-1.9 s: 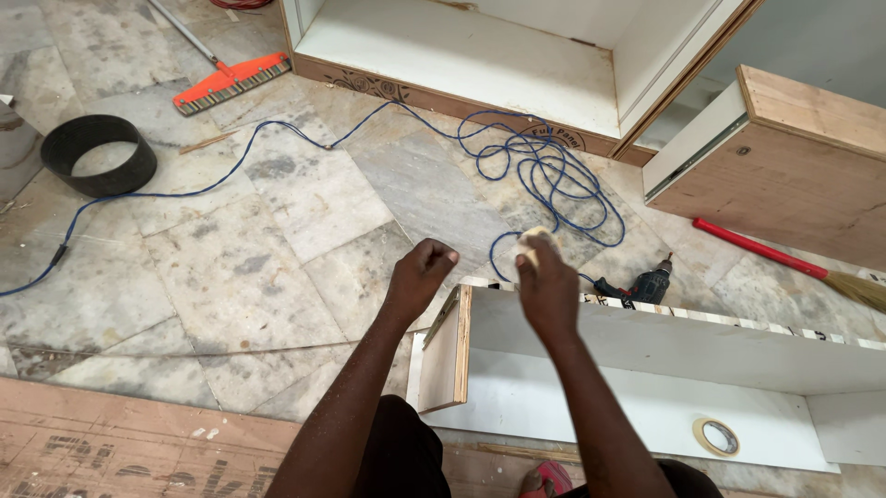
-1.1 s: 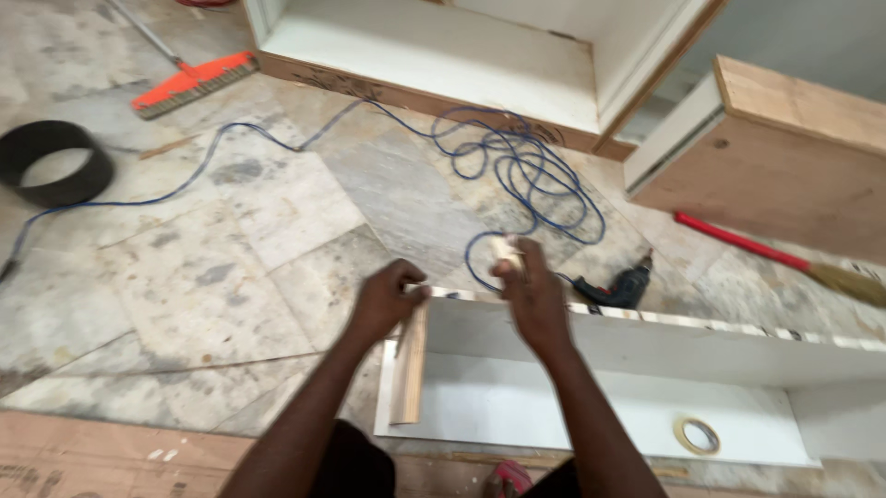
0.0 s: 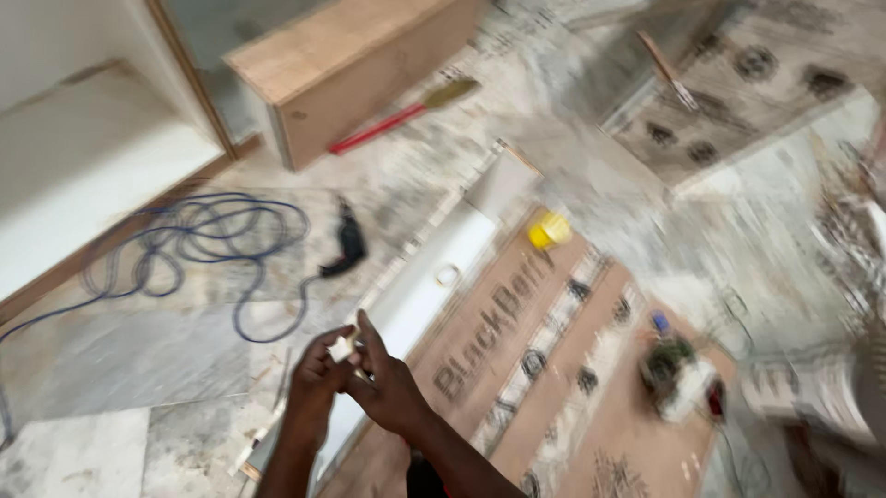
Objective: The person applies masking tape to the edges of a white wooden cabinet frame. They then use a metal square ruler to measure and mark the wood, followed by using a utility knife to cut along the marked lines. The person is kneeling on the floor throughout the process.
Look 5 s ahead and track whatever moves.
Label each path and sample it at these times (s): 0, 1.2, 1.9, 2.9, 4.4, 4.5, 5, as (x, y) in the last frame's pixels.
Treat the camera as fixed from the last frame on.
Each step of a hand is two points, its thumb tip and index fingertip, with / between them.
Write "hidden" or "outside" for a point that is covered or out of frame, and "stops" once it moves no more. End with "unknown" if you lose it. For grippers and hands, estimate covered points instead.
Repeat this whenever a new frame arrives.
masking tape roll: (343, 349) (772, 311) (798, 151) outside outside outside outside
left hand: (355, 358)/(350, 331) (784, 329)/(775, 299) (815, 146)/(808, 135) outside outside outside outside
right hand: (344, 375)/(365, 313) (738, 341)/(781, 310) (778, 169)/(818, 144) outside outside outside outside

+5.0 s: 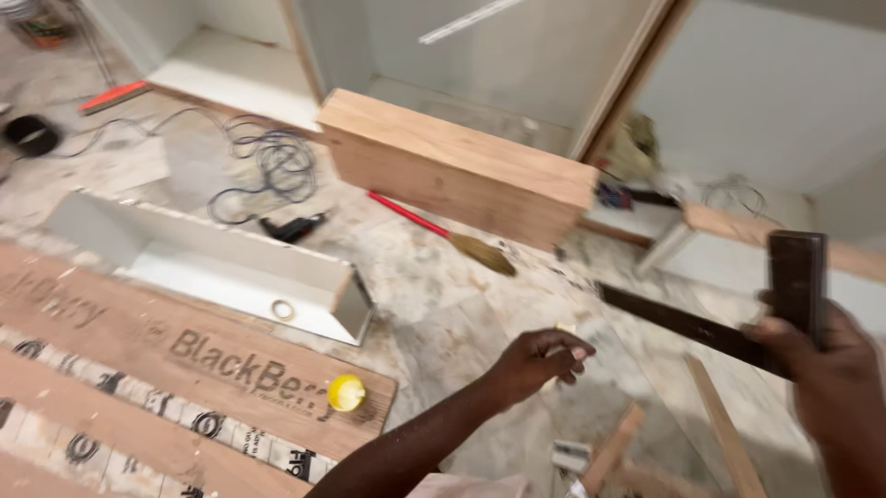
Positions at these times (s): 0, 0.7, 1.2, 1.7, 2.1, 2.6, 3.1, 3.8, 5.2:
masking tape roll: (558, 358) hidden hidden (137, 42) (92, 54) (50, 90) (56, 158) (67, 191) (69, 189)
black metal try square: (755, 346) (319, 123) (167, 22) outside (22, 0) outside (2, 143) (27, 173) (28, 167)
left hand: (580, 350)/(591, 353) (355, 160)/(370, 159) (208, 62)/(224, 79) (139, 24)/(151, 39) (103, 34)/(95, 48) (71, 66)/(54, 77) (70, 133)/(55, 144) (86, 166)/(60, 181) (88, 172)/(62, 183)
right hand: (767, 329)/(769, 308) (389, 165)/(371, 159) (231, 55)/(230, 57) (144, 15)/(151, 28) (85, 31)/(95, 41) (57, 79)/(67, 84) (61, 145)/(70, 146) (85, 181)/(91, 184) (81, 184)/(86, 187)

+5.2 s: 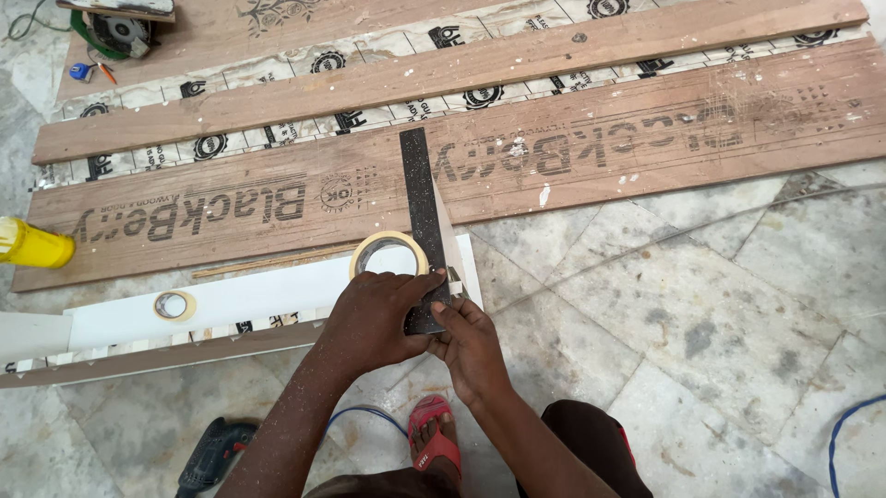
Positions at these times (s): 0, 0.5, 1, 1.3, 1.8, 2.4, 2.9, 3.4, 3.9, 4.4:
left hand: (426, 340)/(440, 271) (424, 340)/(439, 271) (423, 336)/(440, 268) (426, 329)/(439, 264) (426, 330)/(440, 267) (427, 329)/(440, 270) (424, 329)/(439, 273) (424, 336)/(439, 275) (430, 334)/(443, 276) (443, 333)/(443, 275)
right hand: (440, 304)/(434, 305) (442, 303)/(434, 304) (438, 298)/(436, 305) (438, 301)/(435, 301) (453, 294)/(439, 301) (460, 273)/(454, 291) (472, 261)/(462, 281) (466, 267)/(468, 267) (467, 277)/(467, 281) (431, 213)/(435, 213)

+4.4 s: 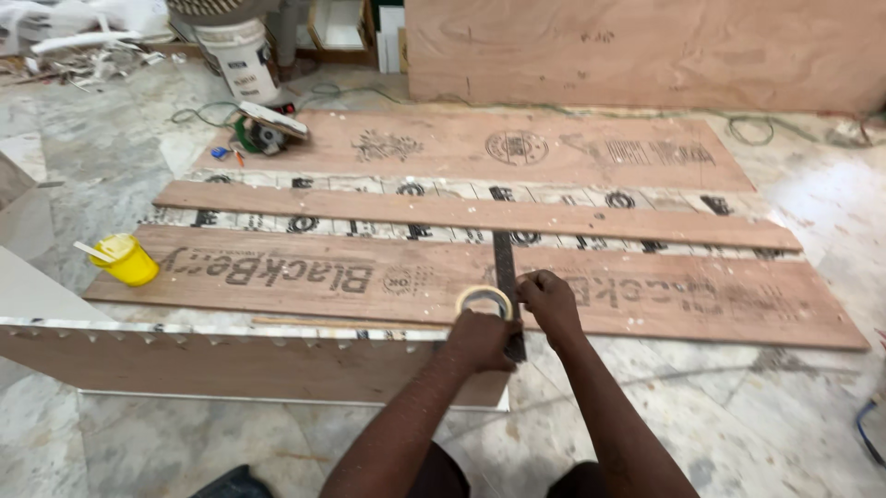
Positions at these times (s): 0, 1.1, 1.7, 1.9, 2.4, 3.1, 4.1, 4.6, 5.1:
masking tape roll: (483, 306) (481, 306) (486, 305) (484, 305) (484, 306) (617, 360) (537, 444) stops
black metal try square: (508, 293) (504, 293) (511, 293) (511, 290) (512, 289) (646, 341) (610, 462) (612, 462) (613, 451)
long white edge banding strip: (678, 373) (678, 373) (678, 373) (678, 373) (678, 373) (678, 373) (678, 373) (598, 379) (625, 337)
left hand: (511, 373)/(516, 330) (507, 373)/(514, 330) (510, 371)/(518, 328) (506, 362)/(516, 322) (514, 377)/(513, 321) (647, 396)/(658, 360) (531, 431)/(538, 410) (539, 419)/(544, 403) (578, 392)/(567, 383)
right hand: (522, 281)/(519, 285) (533, 282)/(524, 286) (536, 290)/(530, 292) (540, 336)/(539, 353) (516, 345)/(520, 350) (646, 403)/(646, 404) outside (624, 489)/(622, 497) (693, 242)/(659, 236)

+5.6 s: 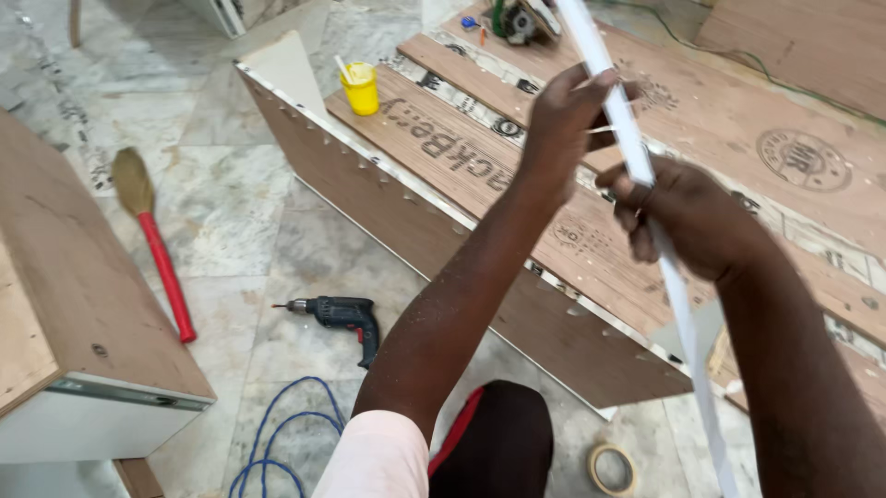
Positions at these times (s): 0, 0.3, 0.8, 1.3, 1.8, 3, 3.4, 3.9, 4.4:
long white edge banding strip: (644, 180) (523, 200) (515, 187) (481, 190) (474, 212) (406, 291) (385, 282) stops
left hand: (608, 71)/(617, 65) (412, 101)/(413, 86) (415, 88)/(413, 71) (398, 125)/(398, 128) (396, 159)/(392, 168) (344, 222)/(359, 211) (333, 316)/(344, 306) (720, 388)/(700, 361) (709, 396)/(670, 373)
right hand: (623, 178)/(607, 183) (655, 302)/(665, 279) (723, 338)/(737, 323) (667, 323)/(672, 305) (672, 337)/(675, 321) (561, 414)/(567, 402) outside outside outside

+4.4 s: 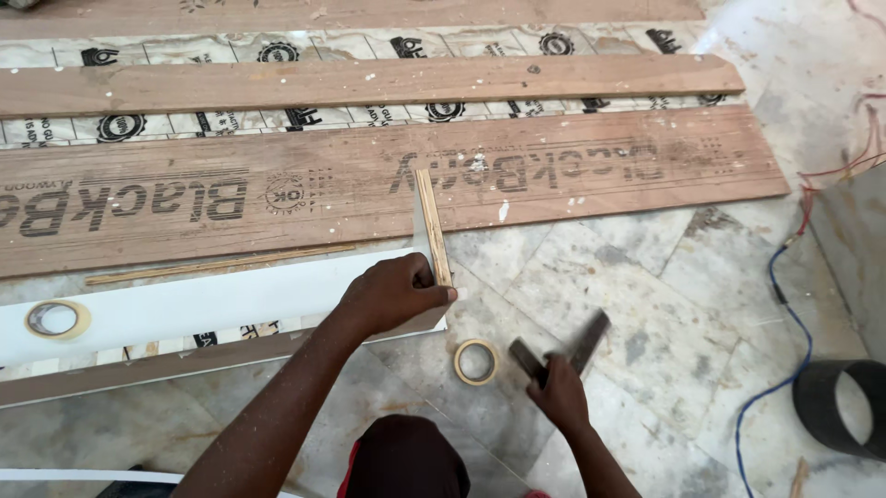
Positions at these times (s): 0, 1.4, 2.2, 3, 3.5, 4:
black metal try square: (574, 357) (454, 314) (452, 304) (453, 300) (447, 311) (451, 303)
right hand: (534, 384)/(548, 360) (478, 334)/(493, 323) (471, 339)/(478, 332) (465, 345)/(466, 337) (457, 350)/(458, 344) (459, 349)/(461, 342)

